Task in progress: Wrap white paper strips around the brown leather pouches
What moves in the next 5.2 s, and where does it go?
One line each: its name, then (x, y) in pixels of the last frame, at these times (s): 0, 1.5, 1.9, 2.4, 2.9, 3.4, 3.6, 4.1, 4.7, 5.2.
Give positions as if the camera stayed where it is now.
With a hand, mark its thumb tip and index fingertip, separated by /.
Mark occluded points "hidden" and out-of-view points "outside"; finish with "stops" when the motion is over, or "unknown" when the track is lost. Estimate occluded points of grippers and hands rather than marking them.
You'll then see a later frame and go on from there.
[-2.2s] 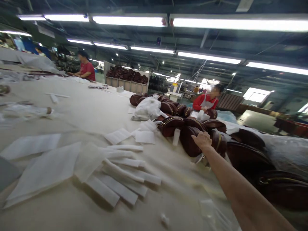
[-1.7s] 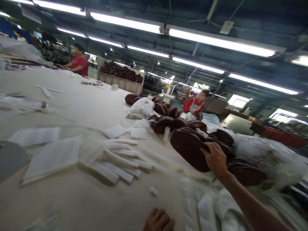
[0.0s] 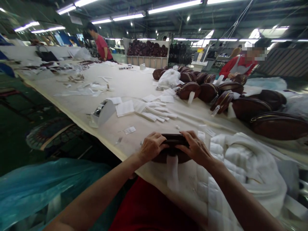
brown leather pouch: (171, 149) (154, 135) (167, 134) (175, 144) (177, 146) (176, 148) (177, 147) (174, 148) (193, 155) (188, 154)
white paper strip: (155, 116) (155, 116) (170, 111) (173, 135) (177, 138) (177, 137) (175, 136) (176, 137) hidden hidden
left hand: (168, 145)/(165, 143) (181, 146)/(177, 138) (174, 143)/(175, 139) (172, 145)/(172, 141) (172, 143)/(173, 137) (171, 139)/(174, 131) (172, 140)/(174, 131) (170, 137)/(169, 131) (193, 137)/(184, 141) (187, 141)/(183, 140)
right hand: (177, 144)/(179, 133) (161, 121)/(159, 121) (181, 121)/(179, 119) (193, 143)/(185, 139) (193, 145)/(186, 139) (180, 143)/(180, 133) (184, 143)/(184, 133) (193, 153)/(192, 147) (174, 184)/(174, 174) (172, 183)/(172, 173)

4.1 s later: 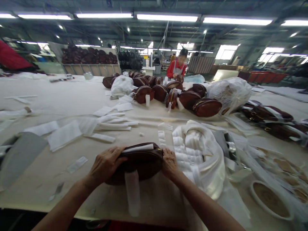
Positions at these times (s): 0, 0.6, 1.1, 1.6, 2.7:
brown leather pouch: (136, 164) (155, 164) (155, 161) (154, 160) (150, 163)
left hand: (126, 155)/(127, 147) (152, 143)/(148, 149) (152, 147)/(149, 146) (149, 146)/(147, 147) (147, 147)/(144, 147)
right hand: (160, 157)/(158, 151) (151, 202)/(148, 191) (148, 202)/(146, 190) (165, 171)/(161, 167) (147, 157)/(149, 159)

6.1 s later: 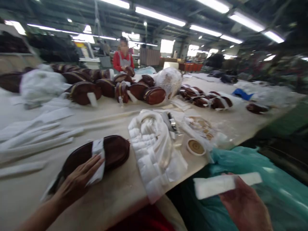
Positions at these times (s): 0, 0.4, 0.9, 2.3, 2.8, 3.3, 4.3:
brown leather pouch: (95, 159) (100, 157) (100, 155) (97, 156) stops
white paper strip: (226, 184) (114, 172) (108, 174) (62, 191) stops
left hand: (94, 174)/(104, 161) (94, 173)/(104, 159) (98, 170)/(105, 157) (94, 171)/(99, 164) (96, 174)/(96, 171) (92, 171)/(95, 168) (104, 176)/(100, 173)
right hand: (216, 176)/(212, 173) (99, 179)/(107, 181) (104, 170)/(107, 170) (105, 171)/(98, 174) (106, 171)/(93, 173) (104, 176)/(93, 175) (112, 177)/(98, 177)

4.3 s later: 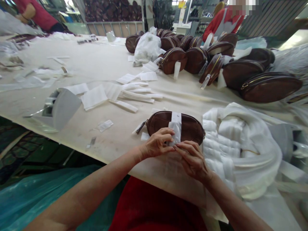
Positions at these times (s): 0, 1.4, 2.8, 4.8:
left hand: (175, 149)/(173, 144) (175, 146)/(177, 141) (174, 149)/(173, 149) (178, 146)/(180, 137)
right hand: (182, 156)/(174, 148) (181, 161)/(174, 159) (178, 126)/(178, 132) unknown

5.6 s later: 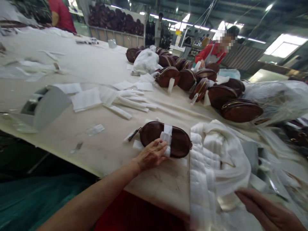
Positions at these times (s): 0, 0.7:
right hand: (228, 193)/(222, 186) (166, 137)/(169, 135)

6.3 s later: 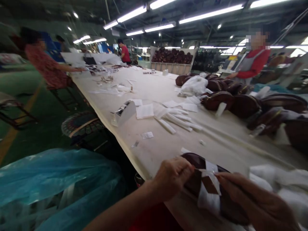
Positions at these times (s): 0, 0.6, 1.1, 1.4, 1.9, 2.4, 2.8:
brown leather pouch: (212, 189) (210, 186) (208, 182) (211, 176) (181, 162) (180, 163) (202, 183)
left hand: (190, 167)/(190, 178) (172, 163)/(175, 163) (171, 160)/(177, 161) (174, 167)/(181, 161) (175, 165)/(181, 160) (176, 160)/(179, 159) (174, 161)/(176, 161)
right hand: (234, 188)/(227, 180) (198, 156)/(194, 154) (186, 154)/(186, 159) (182, 154)/(182, 159) (180, 153)/(179, 159) (180, 154)/(180, 161) (178, 155)/(177, 158)

